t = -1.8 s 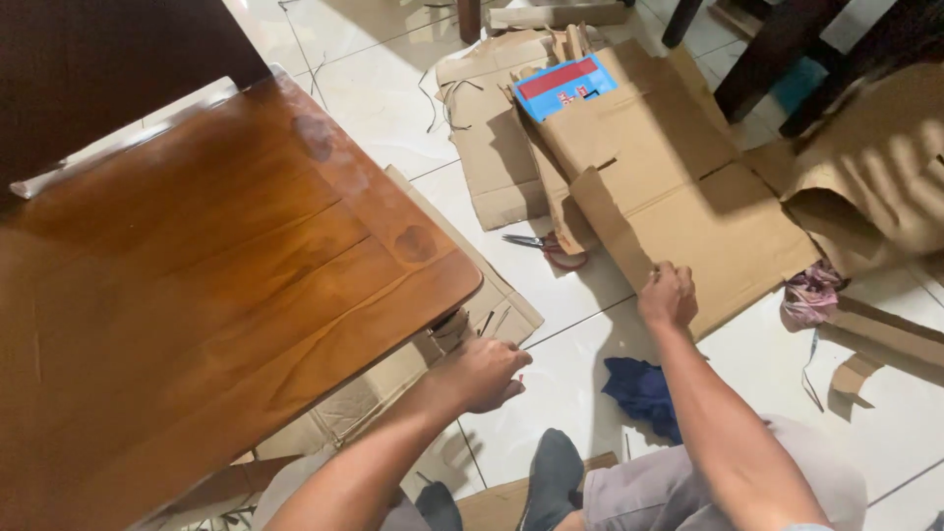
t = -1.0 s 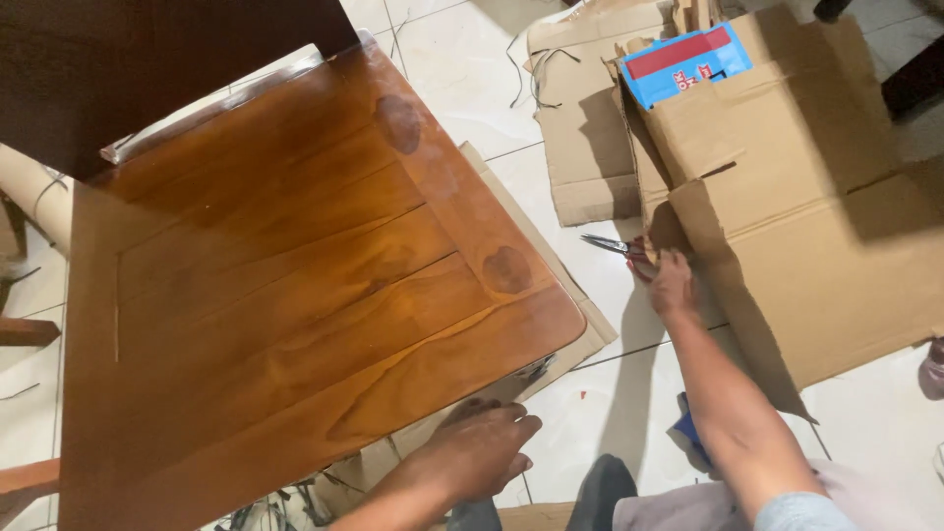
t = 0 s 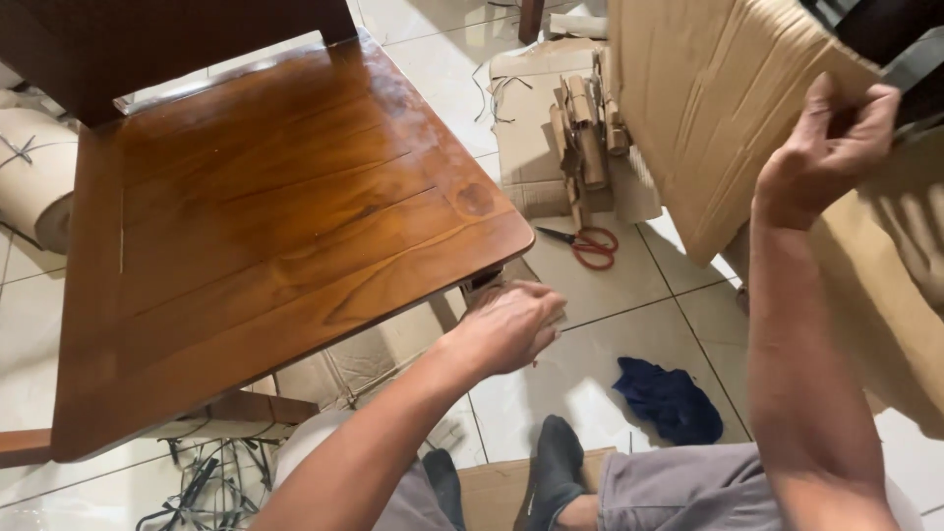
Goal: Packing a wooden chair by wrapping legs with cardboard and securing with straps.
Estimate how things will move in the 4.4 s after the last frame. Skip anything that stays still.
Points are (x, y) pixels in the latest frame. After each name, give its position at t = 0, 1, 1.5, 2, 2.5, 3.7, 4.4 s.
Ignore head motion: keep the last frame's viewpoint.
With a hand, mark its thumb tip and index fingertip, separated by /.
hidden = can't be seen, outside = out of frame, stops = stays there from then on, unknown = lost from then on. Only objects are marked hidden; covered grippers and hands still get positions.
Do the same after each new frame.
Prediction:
large creased cardboard sheet: (723, 103) (803, 161) (806, 148) (750, 153) (334, 203) (314, 251) (298, 262)
flattened cardboard box with blue and red print: (882, 295) (882, 295) (882, 295) (882, 295) (882, 295) (685, 297) (733, 256)
left hand: (548, 331)/(553, 306) (610, 299)/(554, 245) (615, 265)/(569, 225) (584, 258)/(509, 170) (176, 442)/(64, 402) (526, 341)/(526, 277) (582, 405)/(578, 383)
right hand: (837, 76)/(829, 102) outside unknown

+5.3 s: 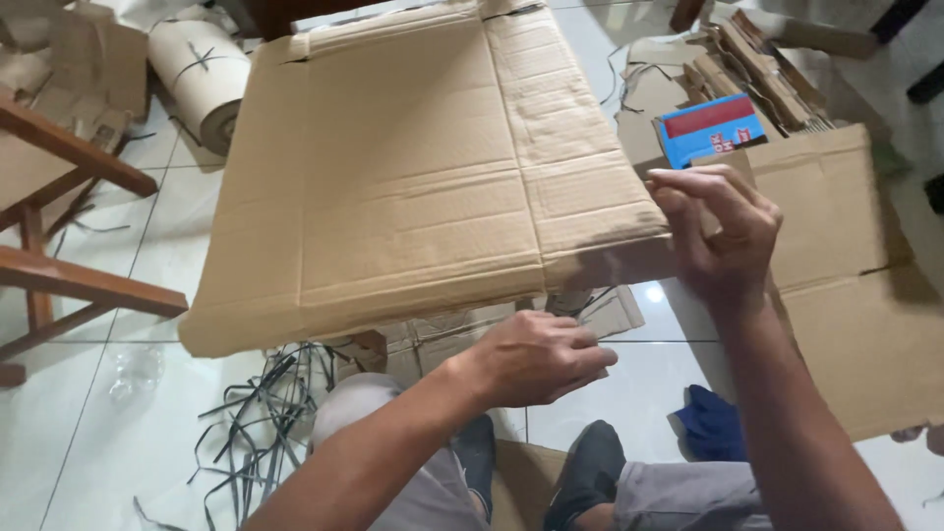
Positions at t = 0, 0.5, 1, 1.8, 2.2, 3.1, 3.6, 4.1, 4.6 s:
large creased cardboard sheet: (420, 170) (419, 149) (436, 145) (416, 142) (425, 135) stops
left hand: (598, 365)/(589, 358) (403, 315)/(383, 244) (379, 272)/(384, 235) (365, 298)/(331, 244) (327, 298)/(301, 256) (319, 291)/(296, 254) (318, 297)/(293, 256) (304, 304)/(292, 260) (309, 294)/(297, 256)
right hand: (654, 195)/(650, 182) (493, 295)/(459, 241) (477, 277)/(443, 233) (369, 308)/(346, 245) (361, 306)/(308, 254) (339, 296)/(304, 262) (347, 297)/(298, 265) (342, 300)/(296, 267) (351, 296)/(301, 263)

